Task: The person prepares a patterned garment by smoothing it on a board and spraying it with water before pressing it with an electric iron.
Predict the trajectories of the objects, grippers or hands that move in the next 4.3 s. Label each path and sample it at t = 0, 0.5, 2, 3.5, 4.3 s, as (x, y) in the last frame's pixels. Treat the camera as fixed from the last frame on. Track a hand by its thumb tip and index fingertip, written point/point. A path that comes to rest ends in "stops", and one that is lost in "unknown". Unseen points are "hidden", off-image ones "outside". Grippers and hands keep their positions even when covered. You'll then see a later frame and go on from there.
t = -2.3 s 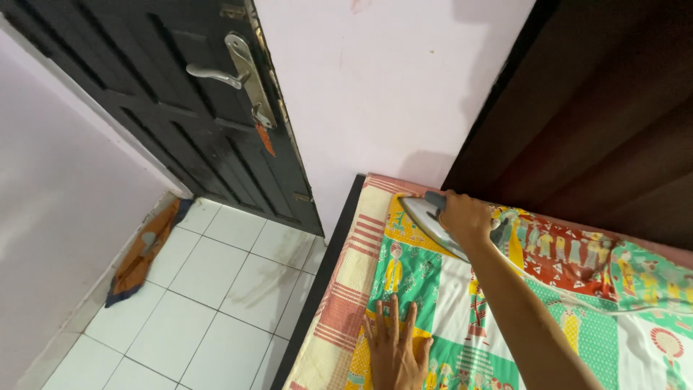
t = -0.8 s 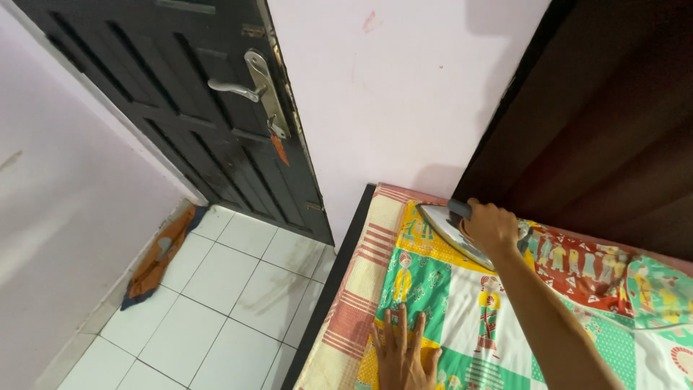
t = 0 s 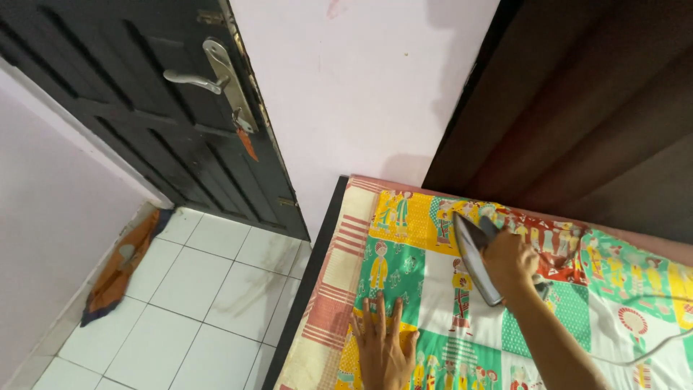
electric iron: (489, 258) (504, 251) (502, 245) (418, 268) (417, 297)
left hand: (416, 334)/(398, 301) (417, 336)/(400, 302) (418, 338)/(401, 305) (366, 338)/(347, 317) (352, 359)/(336, 356)
right hand: (492, 245)/(502, 252) (511, 240)/(517, 246) (514, 233)/(516, 237) (413, 255)/(418, 248) (412, 284)/(419, 282)

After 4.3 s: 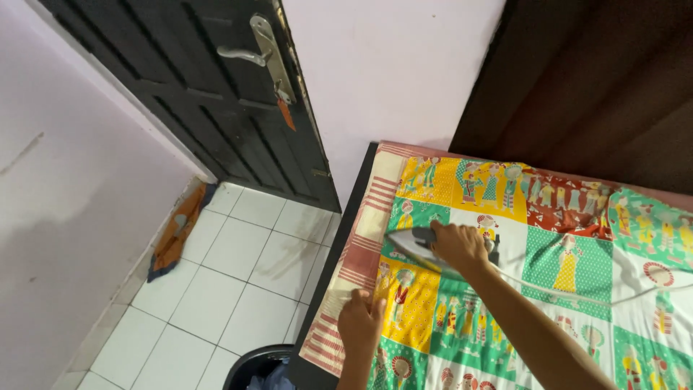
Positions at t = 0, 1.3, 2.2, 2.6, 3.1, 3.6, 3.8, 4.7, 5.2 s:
electric iron: (441, 248) (437, 294) (439, 298) (448, 250) (450, 256) (439, 282) (439, 249) (464, 326) (434, 254)
left hand: (382, 300)/(367, 298) (373, 343)/(361, 322) (371, 345)/(374, 331) (369, 343)/(373, 331) stops
right hand: (436, 236)/(443, 234) (436, 284)/(438, 275) (440, 286)/(441, 281) (445, 232)/(451, 232) (447, 237)/(454, 244) (413, 257)/(440, 264) (414, 225)/(437, 234) (451, 313)/(467, 310) (428, 237)/(439, 241)

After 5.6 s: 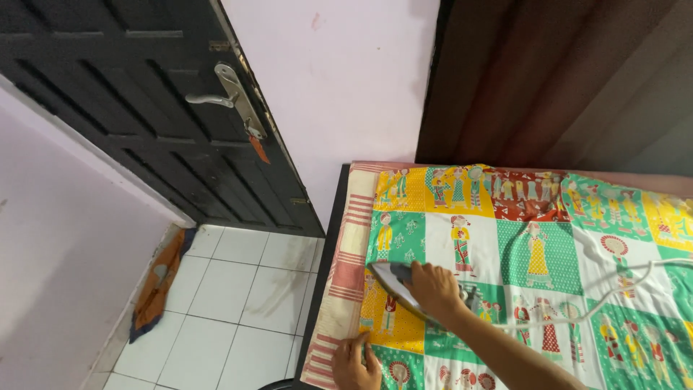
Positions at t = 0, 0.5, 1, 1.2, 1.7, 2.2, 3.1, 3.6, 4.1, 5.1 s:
electric iron: (420, 291) (410, 246) (418, 294) (420, 302) (412, 269) (427, 275) (493, 338) (522, 265) (545, 352) (571, 356)
left hand: (368, 349)/(367, 337) (368, 349)/(369, 336) (368, 351)/(368, 338) (368, 350)/(368, 338) (369, 349)/(368, 337) (368, 350)/(368, 338) (368, 351)/(367, 338) (364, 347)/(366, 336) (447, 348)/(427, 327) (487, 364)/(470, 336)
right hand: (408, 276)/(420, 274) (401, 228)/(408, 232) (406, 283)/(415, 277) (407, 292)/(418, 284) (401, 257)/(412, 256) (419, 261)/(430, 257) (485, 329)/(491, 313) (519, 249)/(522, 252) (539, 344)/(542, 339) (559, 339)/(567, 335)

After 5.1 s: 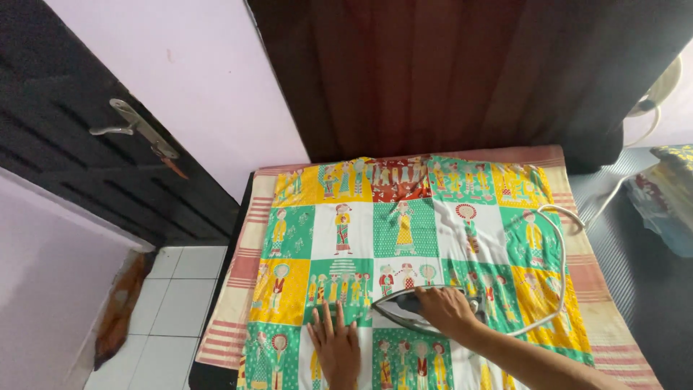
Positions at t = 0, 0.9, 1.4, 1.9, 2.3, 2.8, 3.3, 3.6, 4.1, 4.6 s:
electric iron: (429, 310) (450, 247) (442, 200) (453, 218) (455, 192) (464, 191) (451, 219) (419, 233) (404, 193) (402, 202)
left hand: (354, 324)/(338, 302) (361, 326)/(349, 303) (361, 330)/(350, 305) (365, 332)/(350, 308) (365, 331)/(350, 307) (367, 329)/(352, 305) (367, 324)/(351, 303) (367, 323)/(350, 302) (366, 322)/(351, 302) (372, 325)/(355, 304)
right hand: (419, 297)/(427, 293) (440, 238)/(451, 236) (439, 186)/(443, 195) (449, 200)/(453, 207) (453, 177)/(458, 183) (463, 177)/(466, 184) (437, 204)/(452, 212) (410, 220)/(416, 218) (395, 180)/(406, 187) (394, 186)/(403, 193)

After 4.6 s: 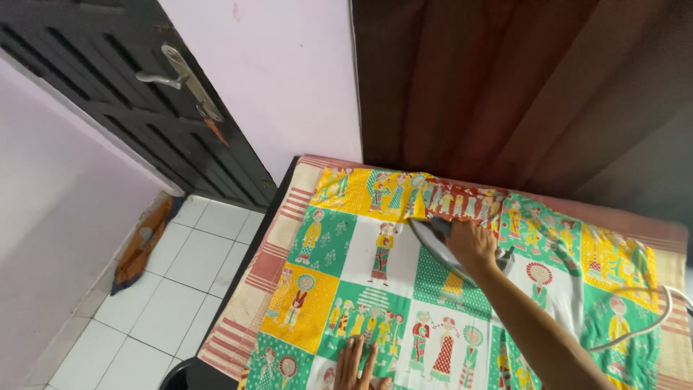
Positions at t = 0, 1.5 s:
electric iron: (457, 248) (460, 282)
right hand: (453, 228)/(460, 238) (456, 265)/(461, 265)

